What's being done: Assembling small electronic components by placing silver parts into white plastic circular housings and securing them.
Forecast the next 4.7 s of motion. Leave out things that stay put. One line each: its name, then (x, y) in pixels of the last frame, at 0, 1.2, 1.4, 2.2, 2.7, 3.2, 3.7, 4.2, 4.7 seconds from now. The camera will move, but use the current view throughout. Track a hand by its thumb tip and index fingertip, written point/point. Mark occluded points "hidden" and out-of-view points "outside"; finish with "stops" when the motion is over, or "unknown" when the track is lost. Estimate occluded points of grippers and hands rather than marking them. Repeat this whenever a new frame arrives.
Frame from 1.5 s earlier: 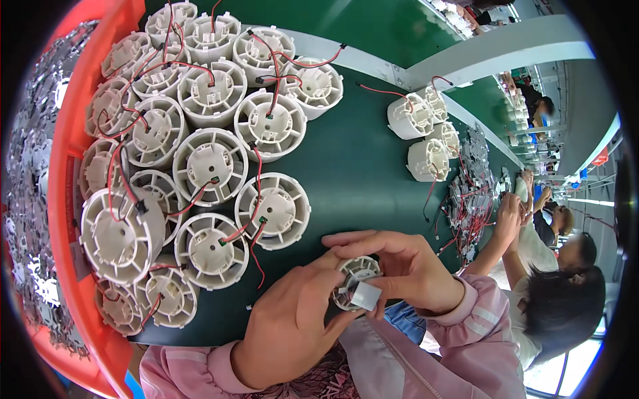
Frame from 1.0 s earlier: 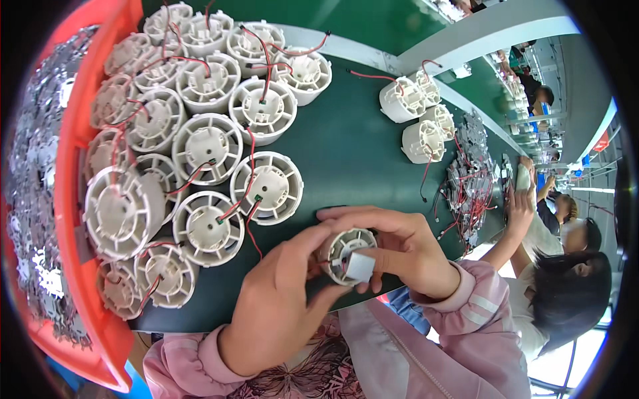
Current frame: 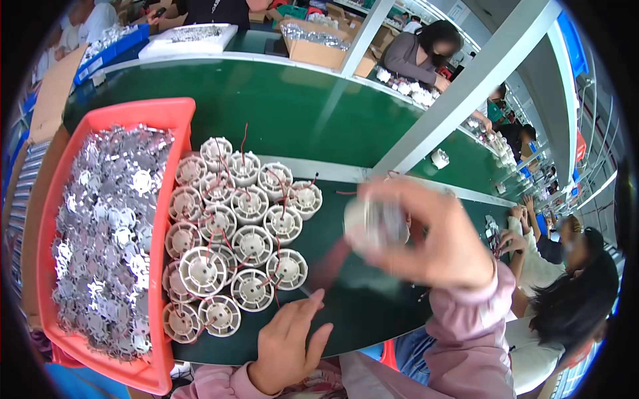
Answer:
white round plastic housing with wire: (374, 225) (358, 130) stops
silver plate with square battery: (384, 221) (361, 123) (361, 123) (361, 123) (361, 123) hidden hidden hidden hidden
silver plate with square battery: hidden hidden hidden hidden hidden (462, 244) (426, 289) (362, 347) (357, 355)
left hand: (327, 328)/(330, 304) (330, 330)/(333, 304) (338, 333)/(340, 307) (315, 334)/(315, 334) (314, 345)/(324, 321) (347, 359)/(359, 339) (355, 365)/(353, 331) (342, 350)/(354, 349) (344, 355)/(347, 359)
right hand: (373, 251)/(367, 194) (356, 335)/(342, 296) (356, 340)/(343, 301) (350, 334)/(354, 295) (445, 259)/(452, 247) (457, 256)/(465, 240) (365, 355)/(365, 323) (380, 354)/(375, 322) (368, 367)/(356, 340)

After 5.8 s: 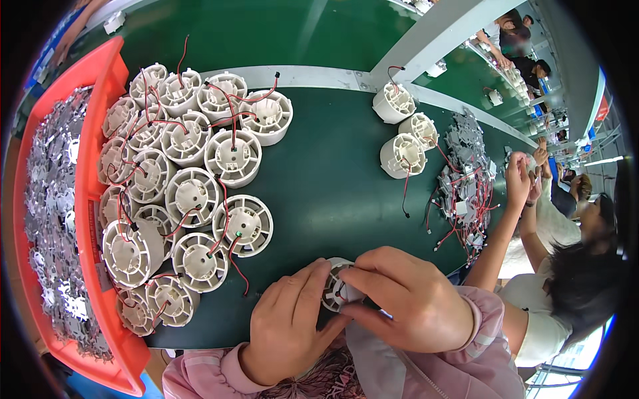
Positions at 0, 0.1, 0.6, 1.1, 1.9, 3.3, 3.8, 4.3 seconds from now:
white round plastic housing with wire: (338, 284) (339, 285) (349, 286) (346, 287) (348, 292) (356, 334) (350, 330) (342, 64)
silver plate with square battery: (345, 287) (345, 289) (345, 294) (347, 291) (353, 299) (363, 334) (360, 331) (366, 57)
left hand: (342, 312)/(326, 262) (344, 310)/(328, 262) (352, 305)/(328, 262) (350, 306)/(325, 262) (347, 314)/(327, 267) (336, 341)/(353, 305) (340, 341)/(339, 296) (293, 290)/(292, 259)
right hand: (354, 310)/(344, 278) (352, 309)/(344, 277) (350, 304)/(338, 257) (345, 314)/(329, 256) (355, 295)/(328, 263) (377, 357)/(319, 291) (374, 349)/(322, 293) (338, 104)/(321, 22)

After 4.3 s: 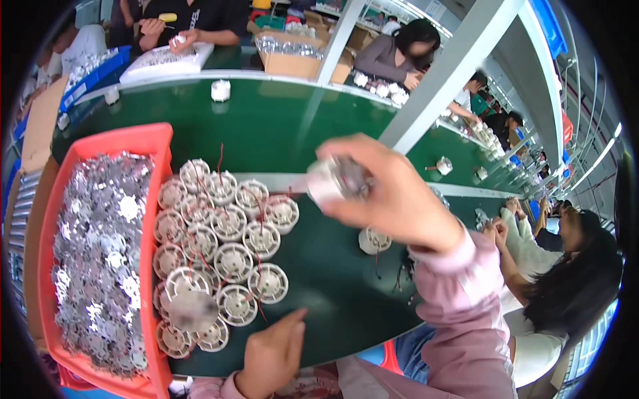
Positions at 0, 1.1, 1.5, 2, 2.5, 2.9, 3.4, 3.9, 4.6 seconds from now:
white round plastic housing with wire: (336, 183) (340, 146) stops
white round plastic housing with wire: (375, 239) (336, 318) (337, 331) (337, 334) (336, 321) stops
silver plate with square battery: (350, 178) (343, 140) (343, 140) (343, 140) (343, 140) (343, 140) hidden hidden hidden
silver plate with square battery: hidden hidden hidden hidden hidden (434, 254) (443, 265) (356, 358) (350, 323)
left hand: (305, 331)/(303, 309) (330, 331)/(328, 309) (308, 337)/(305, 341) (293, 329)/(284, 344) (302, 351)/(294, 328) (314, 358)/(319, 336) (329, 363)/(339, 343) (339, 375)/(340, 372) (327, 352)/(323, 326)
right hand: (334, 211)/(326, 161) (348, 329)/(342, 316) (339, 348)/(333, 319) (345, 349)/(324, 323) (440, 265)/(444, 252) (431, 259)/(437, 244) (429, 275)/(439, 260) (362, 378)/(357, 336) (360, 335)/(344, 310)

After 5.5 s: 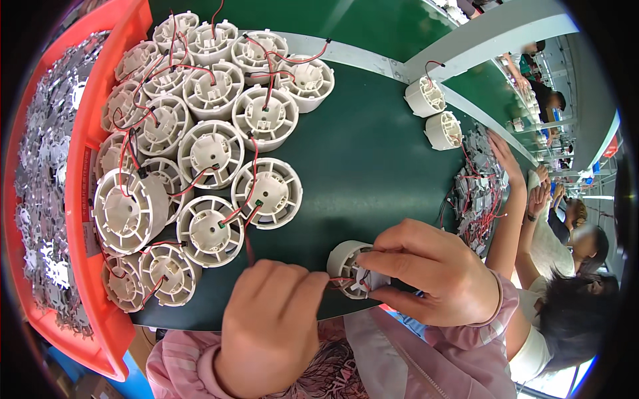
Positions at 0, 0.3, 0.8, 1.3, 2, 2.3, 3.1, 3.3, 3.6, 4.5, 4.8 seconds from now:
white round plastic housing with wire: (350, 268) (350, 268) (360, 275) (363, 274) (365, 276) (364, 276) (364, 272) (363, 272) (362, 267) (430, 36) (430, 36)
silver plate with square battery: (370, 273) (376, 272) (372, 278) (371, 276) (369, 286) (369, 293) (370, 267) (369, 267) (365, 260) (366, 27) (366, 27)
left hand: (313, 304)/(321, 275) (332, 313)/(331, 281) (354, 304)/(352, 250) (352, 304)/(353, 249) (345, 306)/(355, 248) (345, 310)/(351, 250) (339, 294)/(349, 251) (338, 295)/(344, 250) (338, 287)/(343, 246) (321, 281)/(332, 265) (321, 293)/(331, 275)
right hand: (383, 294)/(366, 260) (385, 293)/(374, 263) (387, 297)/(371, 264) (375, 301)/(366, 266) (367, 283)/(353, 242) (366, 290)/(346, 245) (377, 265)/(351, 234) (373, 267)/(349, 237) (366, 278)/(351, 236) outside outside

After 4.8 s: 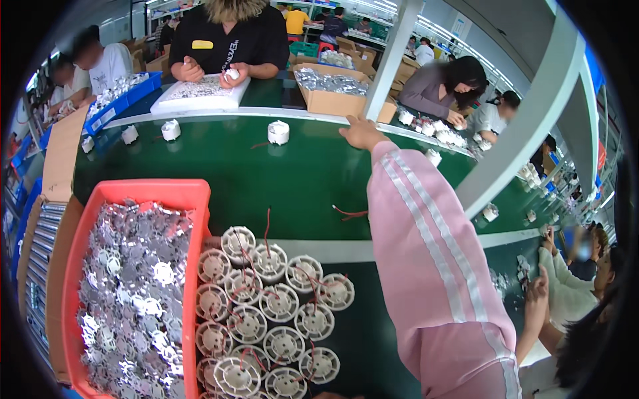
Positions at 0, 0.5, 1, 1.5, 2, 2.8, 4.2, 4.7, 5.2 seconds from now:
white round plastic housing with wire: (325, 147) (297, 158) (291, 348) outside outside (377, 398) (383, 386) stops
white round plastic housing with wire: (279, 132) (281, 134) (314, 376) (407, 346) (393, 323) stops
silver plate with square battery: hidden hidden hidden hidden hidden hidden (505, 291) (495, 289) outside
left hand: outside outside/(357, 397) outside/(345, 391) outside/(349, 388) outside/(356, 387) outside outside outside outside
right hand: (341, 131)/(351, 116) (288, 147)/(286, 125) (301, 355)/(263, 317) (381, 352)/(393, 322) outside/(376, 383) outside/(377, 380) (500, 298)/(504, 288) (492, 293)/(497, 283) outside

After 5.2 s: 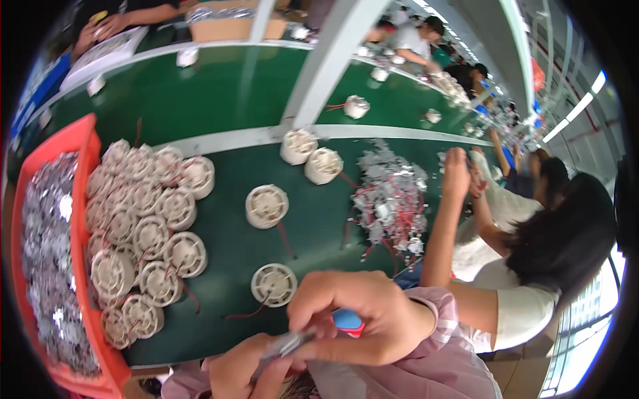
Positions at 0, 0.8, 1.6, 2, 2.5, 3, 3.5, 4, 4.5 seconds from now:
white round plastic housing with wire: (274, 285) (274, 285) (285, 293) (287, 289) (281, 296) (283, 296) (284, 326) (284, 337) (272, 335)
silver plate with square battery: (287, 346) (294, 286) (287, 295) (288, 291) (277, 306) (286, 300) (296, 316) (292, 338) (273, 336)
left hand: (288, 359)/(290, 331) (285, 330)/(260, 307) (293, 317)/(268, 270) (292, 316)/(270, 271) (286, 321)/(265, 273) (284, 322)/(264, 282) (263, 335)/(254, 338) (259, 332)/(256, 309) (245, 323)/(273, 316)
right hand: (312, 355)/(301, 330) (307, 306)/(280, 280) (307, 308)/(277, 282) (297, 303)/(276, 279) (282, 295)/(263, 269) (287, 300)/(262, 274) (299, 352)/(258, 308) (294, 375)/(255, 316) (276, 336)/(241, 299)

